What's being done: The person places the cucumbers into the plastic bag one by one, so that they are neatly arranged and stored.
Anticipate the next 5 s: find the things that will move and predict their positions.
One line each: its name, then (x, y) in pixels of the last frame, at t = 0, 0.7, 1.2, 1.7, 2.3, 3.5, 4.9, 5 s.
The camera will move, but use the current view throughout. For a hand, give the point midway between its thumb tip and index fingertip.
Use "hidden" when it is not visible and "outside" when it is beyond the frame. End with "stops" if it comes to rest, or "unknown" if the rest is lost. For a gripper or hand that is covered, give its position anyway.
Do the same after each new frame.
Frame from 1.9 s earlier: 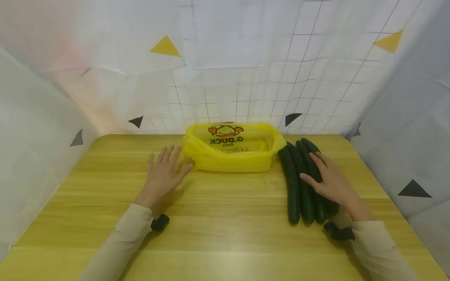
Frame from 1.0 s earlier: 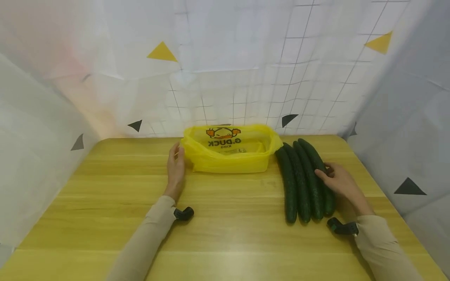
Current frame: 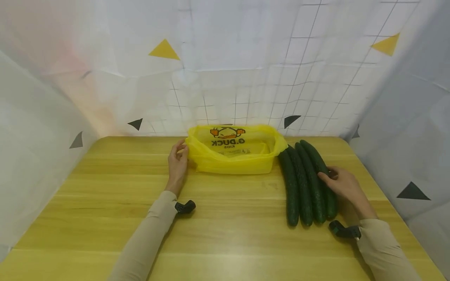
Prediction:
curved dark green cucumber: (324, 175) (326, 176) (327, 172) (332, 160) (341, 142) (327, 113) (275, 114) (271, 114)
right hand: (327, 170) (330, 169) (334, 168) (342, 158) (346, 145) (326, 123) (280, 117) (278, 118)

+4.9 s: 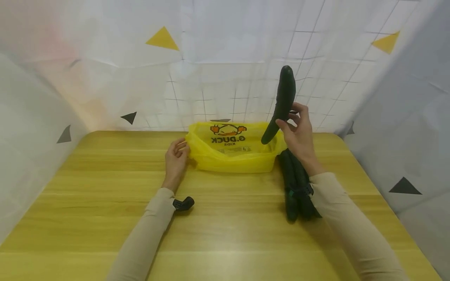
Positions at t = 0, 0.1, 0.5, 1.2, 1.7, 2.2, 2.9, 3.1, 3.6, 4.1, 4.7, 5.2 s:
curved dark green cucumber: (283, 108) (280, 109) (272, 112) (262, 117) (254, 122) (246, 125) (237, 132) (236, 132) (236, 134) (236, 135) stops
right hand: (286, 113) (284, 113) (278, 116) (270, 121) (263, 124) (256, 127) (248, 132) (247, 133) (244, 134) (242, 135) (241, 136) (240, 138)

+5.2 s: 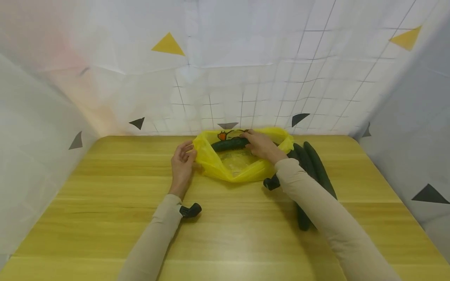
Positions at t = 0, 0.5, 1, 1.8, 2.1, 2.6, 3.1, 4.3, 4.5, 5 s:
long dark green cucumber: (325, 179) (325, 179) (325, 179) (325, 179) (325, 179) (325, 179) (329, 183) (332, 175) (334, 172) (341, 162)
left hand: (198, 146) (199, 147) (199, 147) (198, 148) (198, 147) (217, 153) (214, 155) (210, 154) stops
right hand: (247, 142) (249, 143) (257, 143) (321, 151) (325, 163) (326, 170) (328, 170) (335, 162) (338, 160) (348, 149)

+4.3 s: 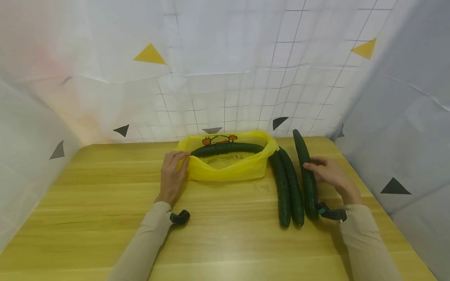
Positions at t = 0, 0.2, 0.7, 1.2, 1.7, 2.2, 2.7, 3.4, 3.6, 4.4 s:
long dark green cucumber: (307, 173) (309, 169) (313, 159) (316, 146) (315, 140) (310, 134) (306, 127) (303, 109) (293, 103) (254, 119)
right hand: (312, 161) (314, 159) (322, 148) (328, 140) (323, 134) (318, 130) (314, 124) (308, 111) (296, 107) (260, 118)

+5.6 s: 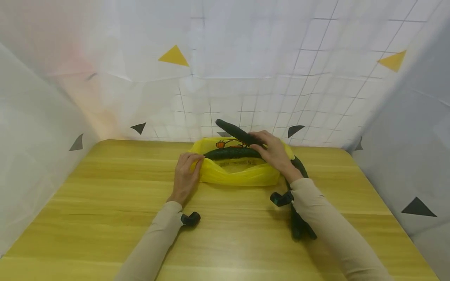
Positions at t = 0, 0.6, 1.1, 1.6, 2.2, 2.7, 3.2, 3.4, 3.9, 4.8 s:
long dark green cucumber: (251, 140) (243, 147) (240, 155) (240, 157) (239, 158) stops
right hand: (254, 140) (244, 148) (242, 153) (240, 157) (239, 158) (239, 160) (239, 160) (239, 161) (239, 161) (248, 157)

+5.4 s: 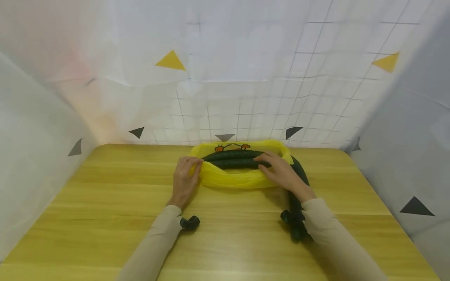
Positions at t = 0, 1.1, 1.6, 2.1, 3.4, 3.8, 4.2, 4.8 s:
long dark green cucumber: (306, 192) (306, 192) (306, 192) (306, 192) (309, 197) (310, 197) (311, 192) (316, 181)
right hand: (261, 164) (296, 163) (306, 164) (309, 173) (307, 180) (309, 179) (311, 176) (320, 165)

